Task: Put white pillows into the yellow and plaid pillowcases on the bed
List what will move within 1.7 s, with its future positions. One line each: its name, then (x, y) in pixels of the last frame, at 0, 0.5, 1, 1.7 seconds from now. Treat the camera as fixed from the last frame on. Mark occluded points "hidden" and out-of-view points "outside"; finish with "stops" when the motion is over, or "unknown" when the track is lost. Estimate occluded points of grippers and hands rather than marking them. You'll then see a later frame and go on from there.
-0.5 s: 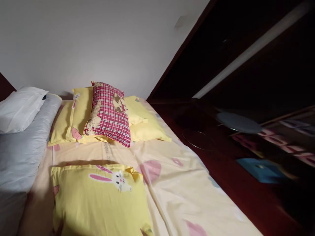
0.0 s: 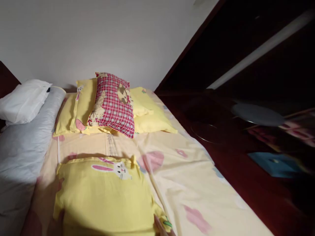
yellow rabbit-print pillow: hidden (105, 207) (104, 202) (106, 193)

